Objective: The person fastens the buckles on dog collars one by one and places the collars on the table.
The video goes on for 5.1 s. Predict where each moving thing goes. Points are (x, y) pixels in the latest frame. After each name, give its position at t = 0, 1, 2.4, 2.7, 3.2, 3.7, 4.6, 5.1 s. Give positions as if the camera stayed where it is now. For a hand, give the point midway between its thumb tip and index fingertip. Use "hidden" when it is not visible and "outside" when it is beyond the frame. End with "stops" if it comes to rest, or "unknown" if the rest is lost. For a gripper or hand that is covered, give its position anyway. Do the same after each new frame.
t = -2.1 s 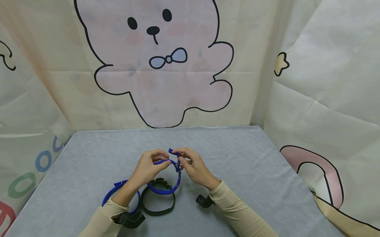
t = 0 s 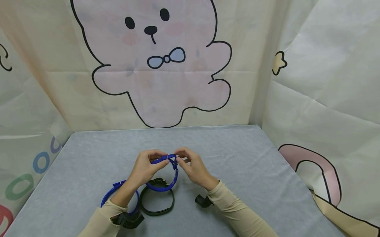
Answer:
blue dog collar: (162, 173) (161, 166) (177, 160) (179, 162) (181, 166) (183, 170) (183, 177) (184, 178)
left hand: (171, 160) (164, 149) (168, 153) (170, 157) (172, 161) (174, 165) (175, 171) (175, 172)
right hand: (176, 156) (173, 156) (188, 151) (190, 152) (192, 157) (192, 162) (193, 168) (194, 170)

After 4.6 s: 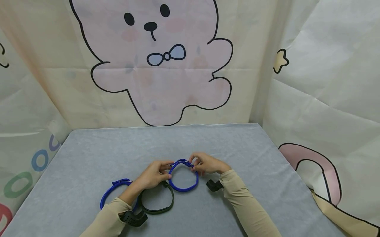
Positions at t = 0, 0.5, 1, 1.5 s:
left hand: (175, 170) (175, 171) (175, 172) (172, 162)
right hand: (193, 167) (194, 169) (192, 168) (191, 156)

